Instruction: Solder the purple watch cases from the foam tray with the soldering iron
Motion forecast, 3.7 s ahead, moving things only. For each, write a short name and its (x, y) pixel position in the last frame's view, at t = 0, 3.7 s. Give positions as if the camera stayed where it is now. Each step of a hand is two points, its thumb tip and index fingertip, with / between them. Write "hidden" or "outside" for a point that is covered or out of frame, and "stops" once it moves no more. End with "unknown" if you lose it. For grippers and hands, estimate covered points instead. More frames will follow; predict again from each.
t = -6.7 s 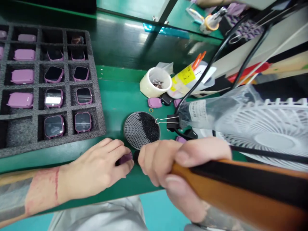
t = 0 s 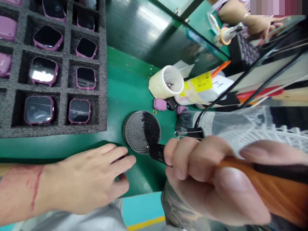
purple watch case: (5, 65) (113, 177)
left hand: (118, 182)/(118, 178) (109, 169)/(117, 172)
right hand: (217, 167)/(246, 166) (281, 177)/outside

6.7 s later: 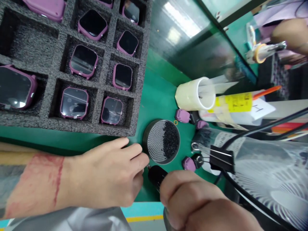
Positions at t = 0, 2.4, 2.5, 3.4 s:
left hand: (138, 174)/(132, 170) (136, 172)/(133, 170) (136, 173)/(131, 171) (133, 184)/(132, 181)

